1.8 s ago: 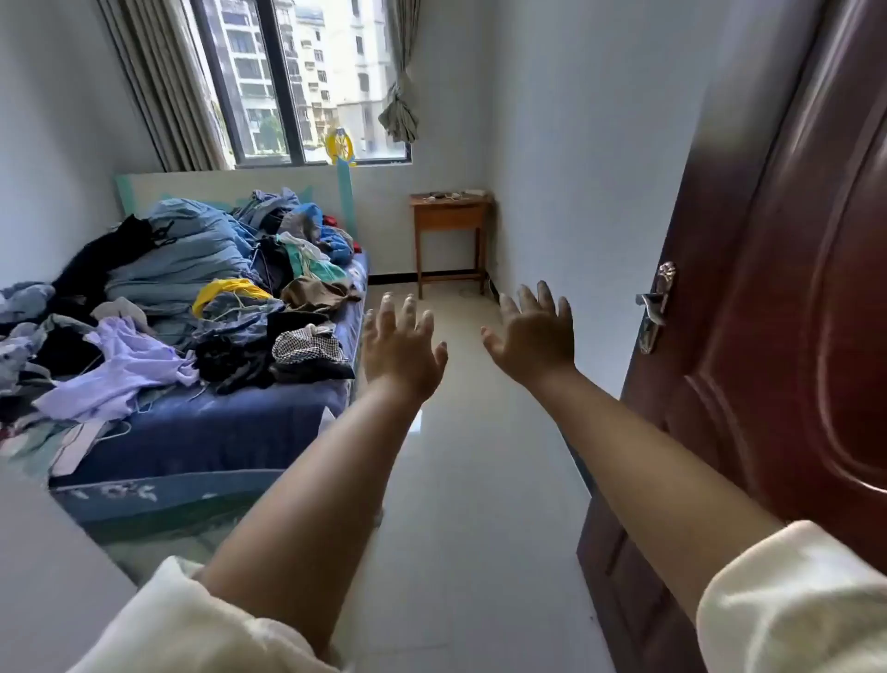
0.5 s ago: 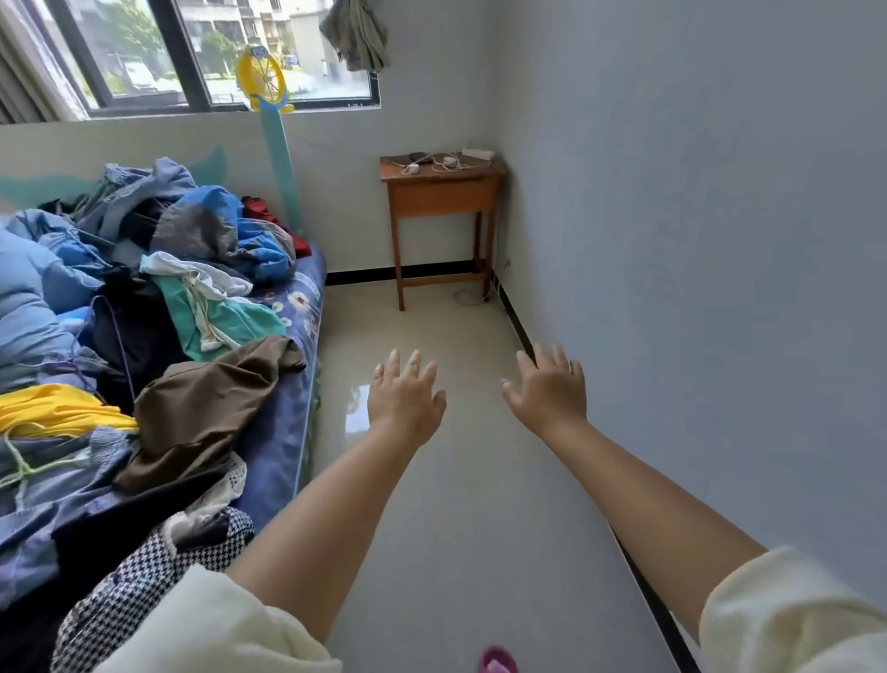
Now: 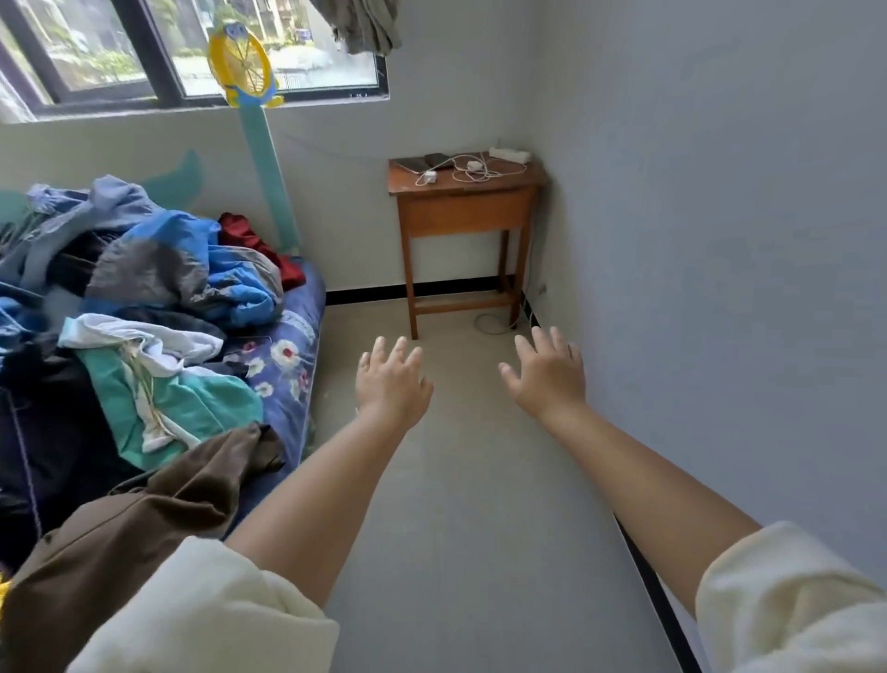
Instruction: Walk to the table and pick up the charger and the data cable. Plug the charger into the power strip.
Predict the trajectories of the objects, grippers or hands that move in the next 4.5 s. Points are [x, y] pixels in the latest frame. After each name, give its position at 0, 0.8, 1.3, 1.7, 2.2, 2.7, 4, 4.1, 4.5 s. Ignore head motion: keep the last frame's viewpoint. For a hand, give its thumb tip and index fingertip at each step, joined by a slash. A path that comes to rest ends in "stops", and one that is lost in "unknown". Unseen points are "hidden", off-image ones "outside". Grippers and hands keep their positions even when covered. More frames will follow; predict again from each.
white charger adapter: [474, 167] [474, 167] [474, 167] [474, 167] [474, 167] [474, 167] [471, 169] [491, 162] [501, 137]
left hand: [428, 371]/[417, 340] [440, 194]/[437, 188] [440, 164]/[435, 161] [445, 153]/[443, 151] [446, 164]/[444, 163] [458, 159]/[458, 159] [459, 169]/[454, 165] [470, 168]/[466, 165] [478, 153]/[473, 146]
right hand: [504, 364]/[520, 334] [484, 193]/[493, 184] [482, 162]/[488, 156] [485, 149]/[492, 145] [478, 166]/[477, 162] [489, 161]/[483, 158] [477, 173]/[473, 171] [492, 166]/[490, 163] [502, 138]/[504, 139]

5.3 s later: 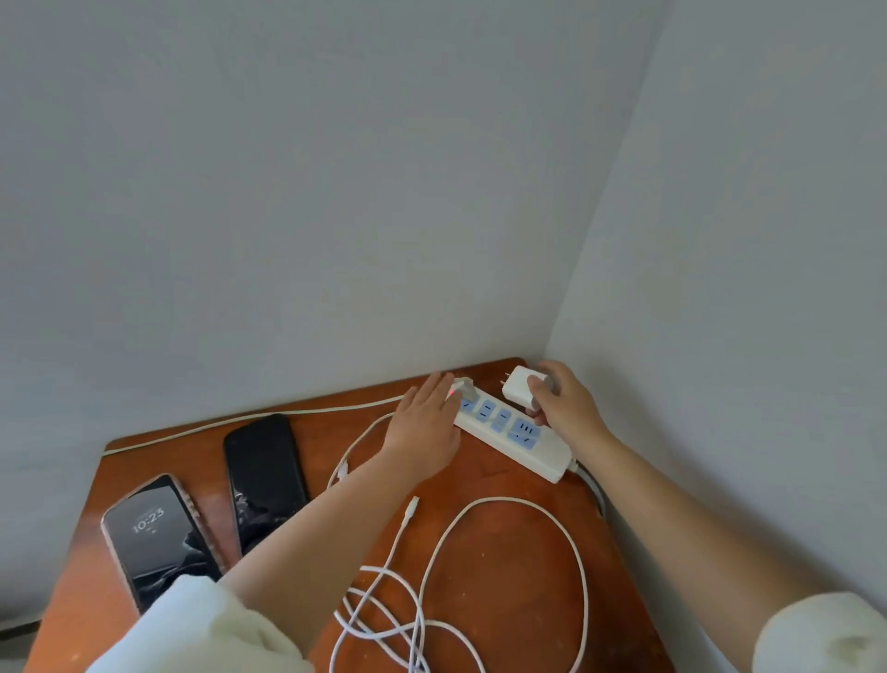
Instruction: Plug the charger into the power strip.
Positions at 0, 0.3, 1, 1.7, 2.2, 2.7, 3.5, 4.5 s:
white charger adapter: [524, 387] [520, 400] [494, 403] [483, 394] stops
left hand: [456, 416]/[459, 371] [454, 435]/[462, 391] [424, 478]/[406, 438] [416, 480]/[402, 440] [415, 480]/[401, 440] [415, 480]/[400, 442] [413, 480]/[399, 441] [208, 636]/[198, 575]
right hand: [531, 377]/[530, 364] [503, 407]/[515, 386] [496, 408]/[497, 381] [473, 392]/[483, 374] [487, 425]/[491, 402] [485, 421]/[490, 399] [483, 436]/[487, 404] [380, 586]/[391, 567]

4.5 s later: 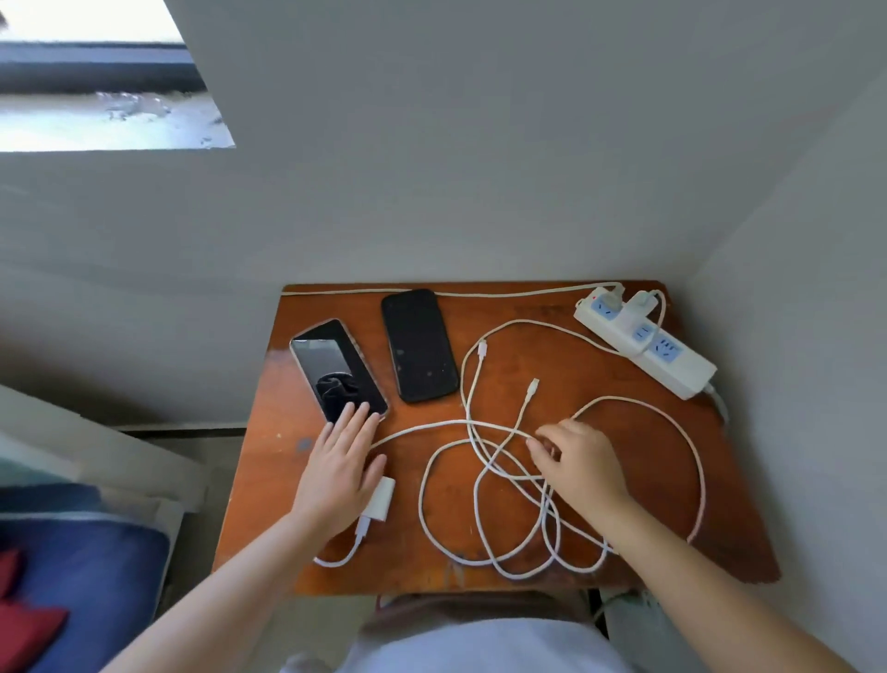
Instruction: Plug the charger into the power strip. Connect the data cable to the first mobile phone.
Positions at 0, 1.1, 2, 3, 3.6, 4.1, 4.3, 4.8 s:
thin white data cable: [534, 479] [487, 473] [495, 482] [507, 486] stops
left hand: [385, 446]/[375, 401] [371, 406]/[384, 402] [329, 404]/[385, 369] [336, 414]/[373, 346] [343, 413]/[376, 344] stops
right hand: [528, 442]/[535, 432] [460, 465]/[449, 451] [391, 413]/[392, 394] [412, 420]/[408, 410] [413, 418]/[409, 408] [413, 412]/[412, 407] [410, 413]/[406, 400] [413, 408]/[409, 400]

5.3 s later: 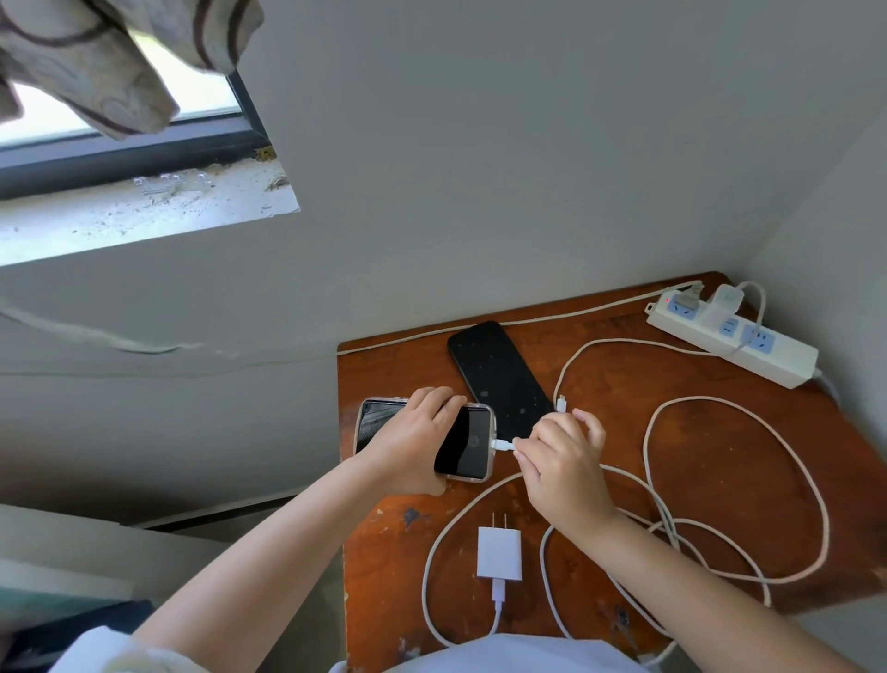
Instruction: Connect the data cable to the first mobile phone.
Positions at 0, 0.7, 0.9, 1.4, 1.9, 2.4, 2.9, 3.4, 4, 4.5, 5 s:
smartphone in clear case: [425, 440] [427, 447] [426, 450] [420, 434] [420, 406] stops
left hand: [451, 473]/[468, 391] [453, 482]/[470, 398] [454, 483]/[472, 400] [431, 471]/[471, 403] [413, 432]/[473, 403] [416, 459]/[403, 415] [421, 474]/[392, 432] stops
right hand: [523, 461]/[522, 453] [529, 465]/[526, 456] [526, 473]/[524, 464] [502, 490]/[502, 476] [525, 503]/[524, 479] [533, 493]/[531, 462] [533, 488]/[531, 459] [531, 489]/[529, 460] [529, 486]/[528, 461] [529, 487]/[528, 463] [456, 587]/[496, 528]

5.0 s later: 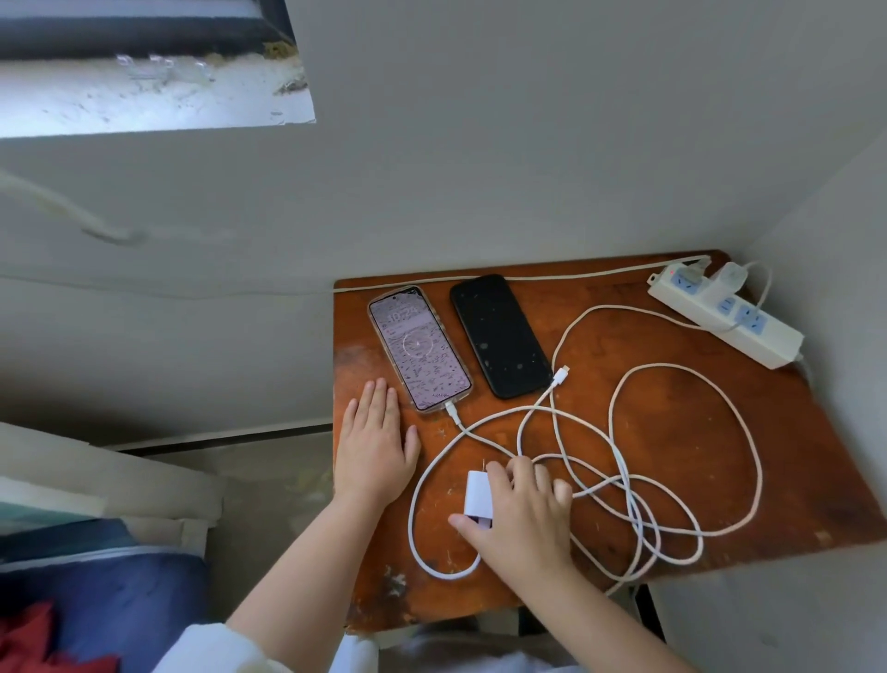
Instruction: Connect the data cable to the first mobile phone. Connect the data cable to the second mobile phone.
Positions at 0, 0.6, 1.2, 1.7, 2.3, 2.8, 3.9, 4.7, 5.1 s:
white charger adapter with thick cord: [481, 495] [498, 510] [528, 451] [548, 441] [583, 428] [605, 427] [580, 434] [583, 400] [820, 315]
thin white data cable: [619, 477] [619, 477] [619, 477] [619, 477] [589, 488] [591, 503] [590, 484] stops
left hand: [415, 416]/[389, 373] [465, 522]/[442, 476] [505, 464]/[501, 427] [485, 466]/[519, 420] [448, 479]/[456, 457] [471, 474]/[471, 448] [495, 459]/[486, 423] [525, 460]/[493, 422] [644, 373]/[629, 336]
right hand: [445, 522]/[485, 473] [532, 483]/[540, 456] [553, 489]/[547, 479] [558, 449]/[537, 419] [583, 443]/[581, 426] [614, 482]/[614, 480] [588, 441]/[547, 440] [595, 407]/[560, 375] [813, 368]/[833, 328]

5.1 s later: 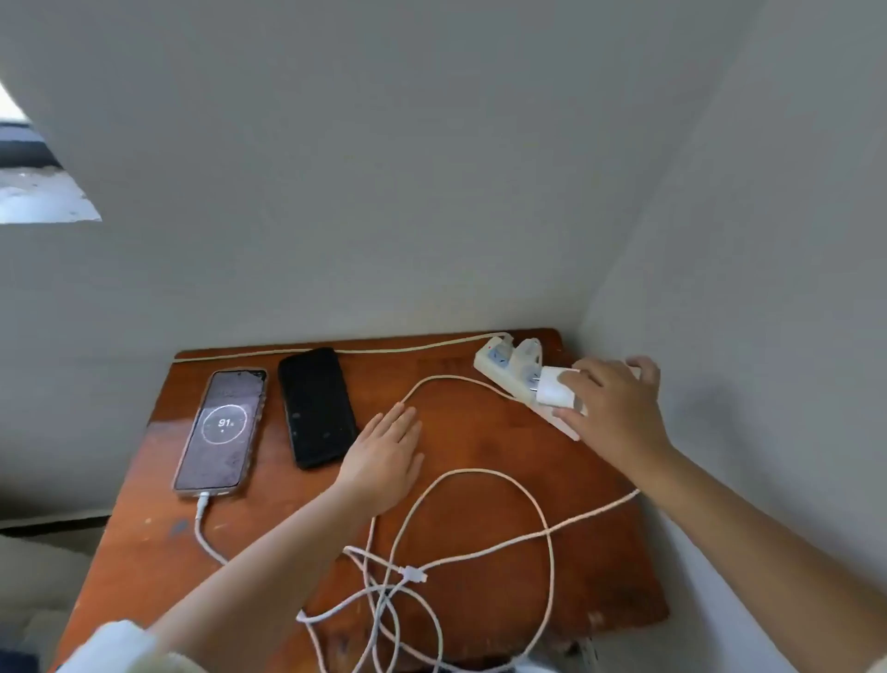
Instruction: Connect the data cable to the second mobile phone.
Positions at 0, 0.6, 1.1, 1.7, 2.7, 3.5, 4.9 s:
white charger adapter with thick cord: [557, 387] [568, 371] [563, 375] [556, 376] [561, 367] stops
left hand: [425, 442]/[423, 407] [469, 449]/[469, 410] stops
right hand: [569, 439]/[573, 400] [585, 389]/[565, 364] [581, 386]/[555, 370] [572, 386]/[551, 370] [540, 392]/[561, 345] [542, 398]/[559, 352] [541, 410]/[558, 360]

